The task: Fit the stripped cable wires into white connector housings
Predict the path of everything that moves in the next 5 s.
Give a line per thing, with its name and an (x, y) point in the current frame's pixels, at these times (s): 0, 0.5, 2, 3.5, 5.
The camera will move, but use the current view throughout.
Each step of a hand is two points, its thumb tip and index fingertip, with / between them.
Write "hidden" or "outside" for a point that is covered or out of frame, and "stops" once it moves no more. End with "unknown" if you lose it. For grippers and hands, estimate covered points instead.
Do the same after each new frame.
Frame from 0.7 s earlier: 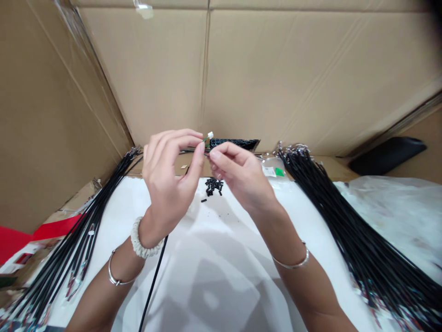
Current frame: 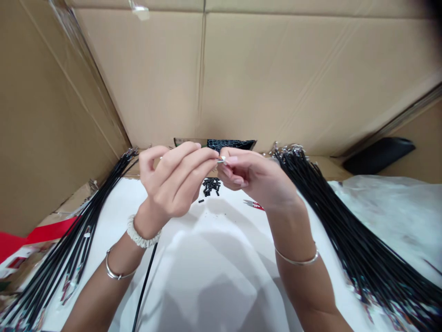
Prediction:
black cable with stripped wires: (154, 253) (161, 238) (164, 233) (156, 234) (160, 234)
small white connector housing: (222, 160) (221, 159) (218, 158) (213, 162) (214, 159)
left hand: (212, 161)/(216, 161) (209, 156)/(219, 158) (206, 157)/(211, 161) (201, 157)/(207, 168) (204, 159)/(211, 164)
right hand: (219, 158)/(233, 174) (219, 156)/(232, 174) (217, 155)/(227, 175) (207, 162)/(221, 180) (212, 156)/(223, 175)

